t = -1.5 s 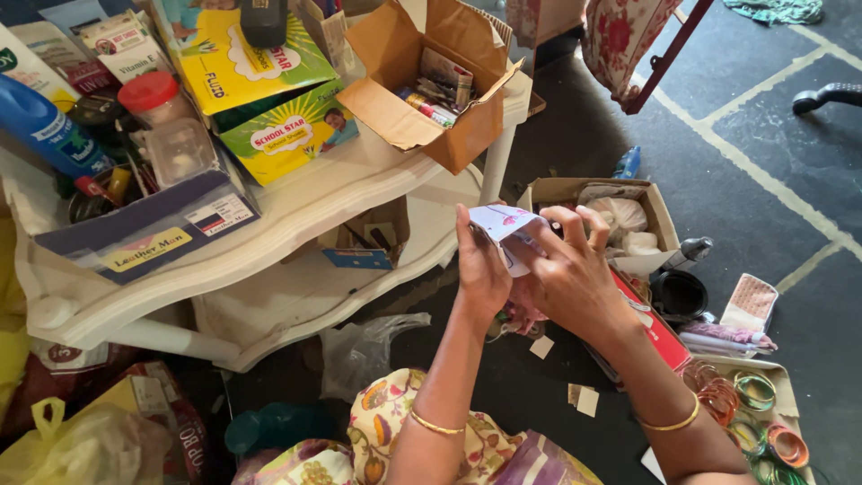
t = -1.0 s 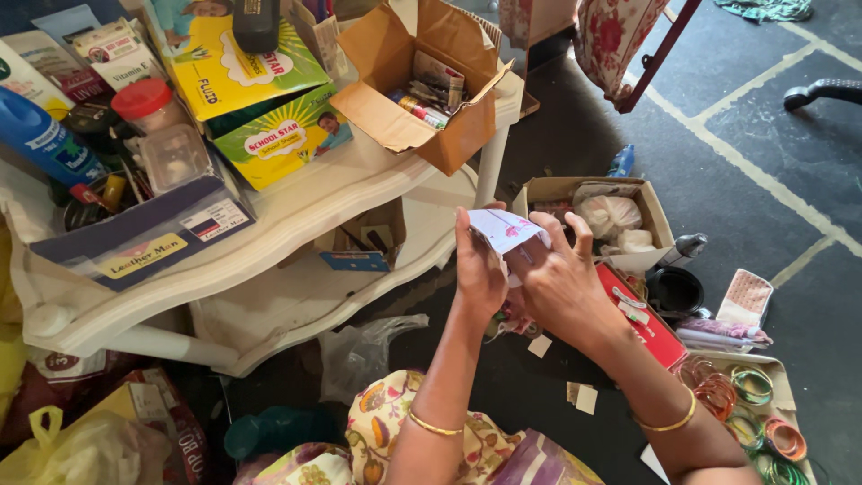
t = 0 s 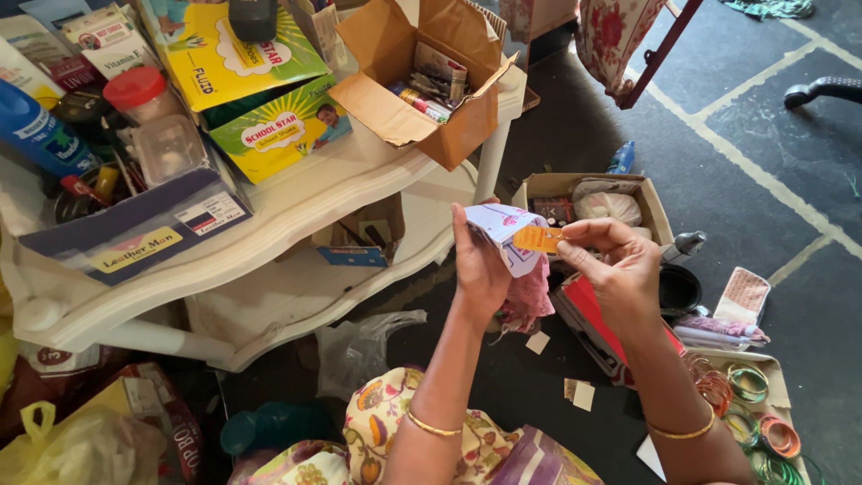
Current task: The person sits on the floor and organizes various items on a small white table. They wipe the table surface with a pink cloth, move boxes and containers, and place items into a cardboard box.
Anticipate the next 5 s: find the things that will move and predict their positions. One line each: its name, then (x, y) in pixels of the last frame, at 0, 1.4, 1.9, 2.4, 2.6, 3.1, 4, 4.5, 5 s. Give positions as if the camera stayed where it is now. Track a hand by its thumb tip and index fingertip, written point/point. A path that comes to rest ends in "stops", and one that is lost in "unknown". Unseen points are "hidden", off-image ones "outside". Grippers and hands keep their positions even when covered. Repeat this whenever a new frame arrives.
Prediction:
folded calendar paper packet: (505, 234) (534, 224) (505, 232) (432, 43) (428, 60) (445, 85) (434, 113) (433, 100) (433, 85)
pink cloth: (527, 294) (522, 288) (506, 292) (493, 284) (491, 277) stops
small brown cardboard box: (426, 86) (426, 86) (426, 86) (426, 86) (426, 86) (426, 86) (428, 107) (437, 103) (433, 91)
left hand: (452, 208)/(497, 203) (497, 215)/(518, 202) (502, 227)/(498, 212) (448, 219)/(484, 217) (446, 217)/(484, 214) (448, 216)/(487, 214) (450, 217)/(487, 214) (454, 217)/(491, 215) (465, 221)/(484, 218)
right hand: (564, 247)/(566, 234) (558, 211)/(557, 200) (545, 224)/(524, 211) (473, 20)/outside (422, 21)/(419, 23) (435, 59)/(424, 56) (388, 104)/(367, 49) (436, 116)/(395, 104) (559, 78)/(548, 67)

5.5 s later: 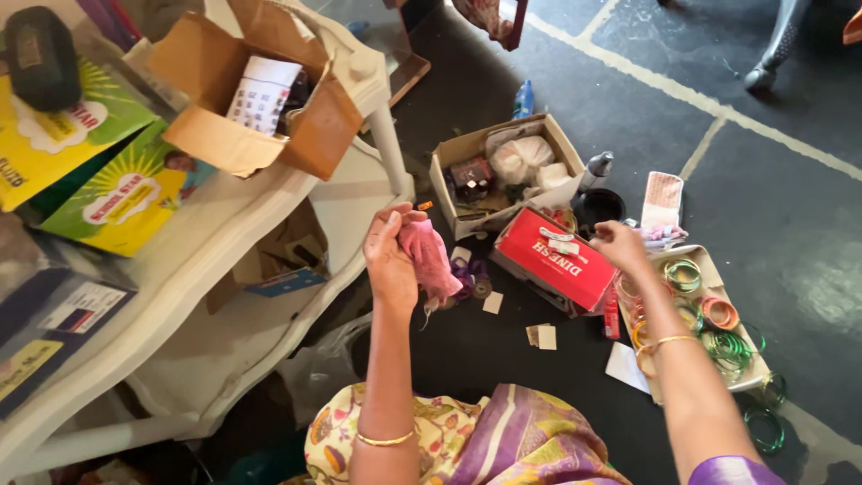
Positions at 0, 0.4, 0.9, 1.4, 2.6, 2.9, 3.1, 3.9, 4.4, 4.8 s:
pink cloth: (428, 259) (435, 256) (441, 253) (437, 268) (427, 266) (427, 267) (419, 256) (391, 275) (391, 272) (396, 269)
small cards of hair clips: (560, 242) (547, 240) (534, 209) (446, 228) (428, 238) (417, 231) (417, 228) (186, 49) (215, 119) (215, 119)
left hand: (392, 218)/(405, 210) (402, 216)/(414, 208) (424, 209)/(429, 203) (435, 210)/(431, 202) (423, 247)/(410, 243) (414, 237)/(401, 237) (396, 215)/(399, 214) (378, 212)/(380, 212) stops
right hand: (591, 241)/(597, 224) (551, 252)/(545, 236) (541, 209)/(530, 201) (455, 238)/(446, 227) (470, 216)/(459, 218) (460, 212)/(452, 208) (435, 237)/(437, 196) (240, 48)/(224, 22) (262, 90)/(282, 81) (230, 42)/(213, 22)

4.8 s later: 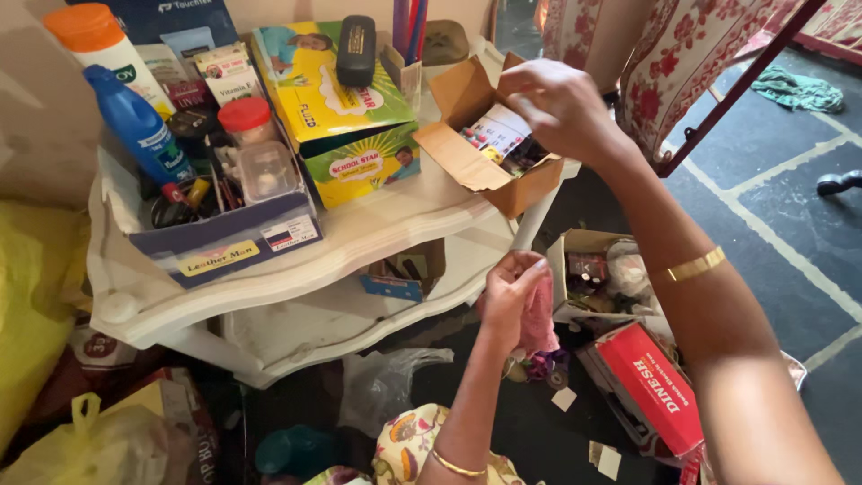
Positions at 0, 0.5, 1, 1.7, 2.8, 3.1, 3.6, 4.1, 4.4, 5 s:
pink cloth: (535, 314) (517, 307) (509, 310) (503, 311) (525, 322) (511, 327) (500, 320) (498, 325) (496, 321) (485, 324)
small brown cardboard box: (493, 141) (493, 141) (503, 131) (516, 153) (498, 181) (499, 176) (474, 175) (484, 192) (478, 196) (465, 200)
left hand: (542, 265)/(542, 266) (506, 250)/(503, 246) (500, 250)/(498, 247) (489, 243)/(484, 239) (491, 256)/(476, 225) (510, 256)/(466, 226) (473, 246)/(431, 242) (470, 246)/(430, 243) (469, 244)/(429, 238) (466, 237)/(434, 239)
right hand: (514, 98)/(509, 81) (533, 210)/(549, 153) (493, 203)/(502, 166) (519, 198)/(540, 170) (503, 286)/(546, 181) (498, 244)/(564, 164) (494, 250)/(483, 236) (508, 125)/(523, 68) (489, 136)/(495, 95) (439, 170)/(435, 139)

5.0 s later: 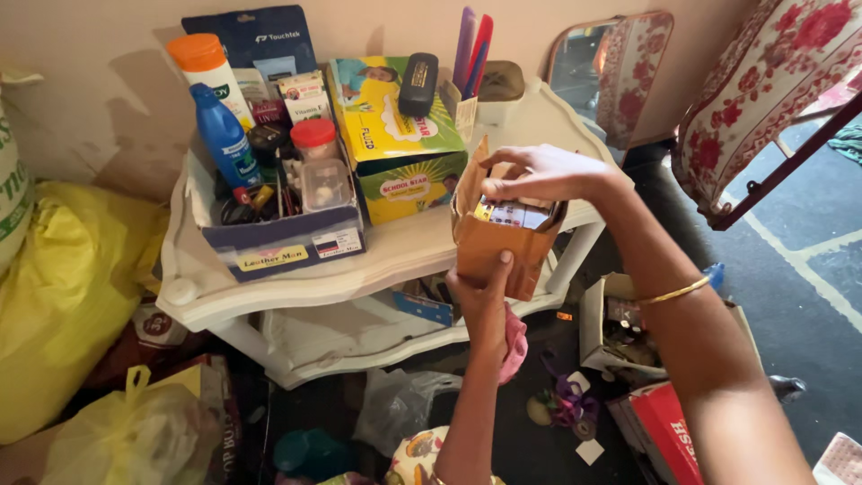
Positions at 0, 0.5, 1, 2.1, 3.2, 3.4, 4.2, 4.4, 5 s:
pink cloth: (513, 344) (512, 335) (510, 351) (514, 338) (524, 395) (508, 408) (489, 370) (498, 359) (510, 378)
small brown cardboard box: (506, 222) (503, 224) (504, 221) (506, 228) (607, 323) (597, 346) (542, 279) (538, 275) (545, 305)
left hand: (504, 257)/(473, 256) (498, 248)/(464, 252) (498, 252)/(469, 242) (514, 251)/(467, 243) (558, 319)/(540, 292) (560, 332)/(534, 303) (502, 299)/(478, 296) (507, 295)/(486, 293) (538, 324)/(520, 324)
right hand: (486, 192)/(485, 163) (534, 172)/(546, 142) (523, 220)/(515, 201) (507, 217)/(509, 207) (667, 300)/(642, 289) (646, 326)/(622, 322) (564, 283)/(555, 286) (555, 278)/(558, 294) (562, 319)/(548, 331)

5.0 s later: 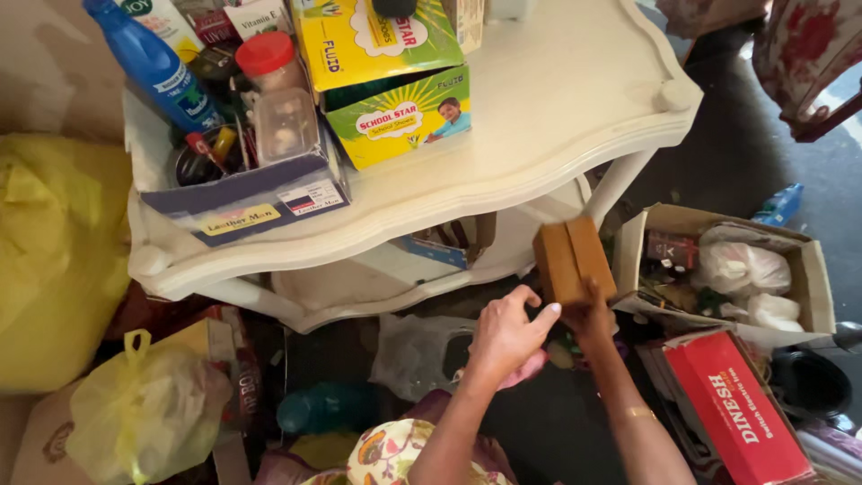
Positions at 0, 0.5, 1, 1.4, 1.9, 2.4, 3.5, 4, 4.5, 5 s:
pink cloth: (523, 368) (512, 384) (502, 396) (504, 396) (507, 396) (509, 395) (486, 392) (512, 234) (443, 270) (406, 262)
small brown cardboard box: (574, 263) (737, 158) (625, 75) (625, 75) (625, 75) (625, 75) (625, 75) (625, 75) hidden hidden
open blue cardboard shoebox: (448, 242) (448, 242) (448, 242) (442, 244) (480, 260) (609, 302) (735, 365) (735, 365) hidden hidden
left hand: (559, 306)/(537, 302) (561, 315)/(537, 308) (532, 322)/(512, 316) (501, 315)/(482, 317) (498, 306)/(480, 308) (550, 331)/(521, 340) (527, 334)/(520, 332) (451, 361)/(430, 344) (440, 346)/(415, 324) (447, 330)/(431, 316)
right hand: (593, 279)/(577, 291) (816, 215)/(766, 184) (739, 112)/(734, 113) (474, 246)/(496, 247) (540, 276)/(531, 267) (720, 381)/(707, 358) (490, 363)/(495, 323) (516, 228)/(517, 214) (470, 265)/(452, 259) (424, 228)/(422, 220)

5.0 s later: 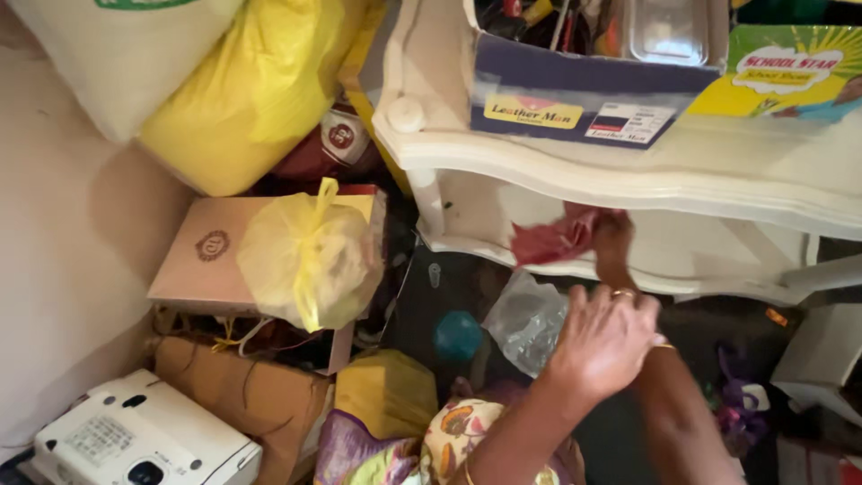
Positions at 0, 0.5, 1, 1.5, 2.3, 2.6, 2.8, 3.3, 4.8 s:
pink cloth: (559, 236) (645, 272) hidden hidden (503, 254) (606, 232) (587, 227) (578, 243) (624, 281)
left hand: (664, 340)/(643, 315) (464, 169)/(448, 159) (424, 121)/(412, 120) (428, 123)/(416, 128) (435, 124)/(428, 125) (453, 170)/(436, 128) stops
right hand: (599, 210)/(601, 201) (620, 224)/(620, 210) (522, 175)/(516, 160) (473, 188)/(461, 171) (503, 244)/(483, 238) (615, 219)/(609, 210) (603, 213)/(611, 202) (551, 241)/(566, 207) (611, 255)/(610, 253)

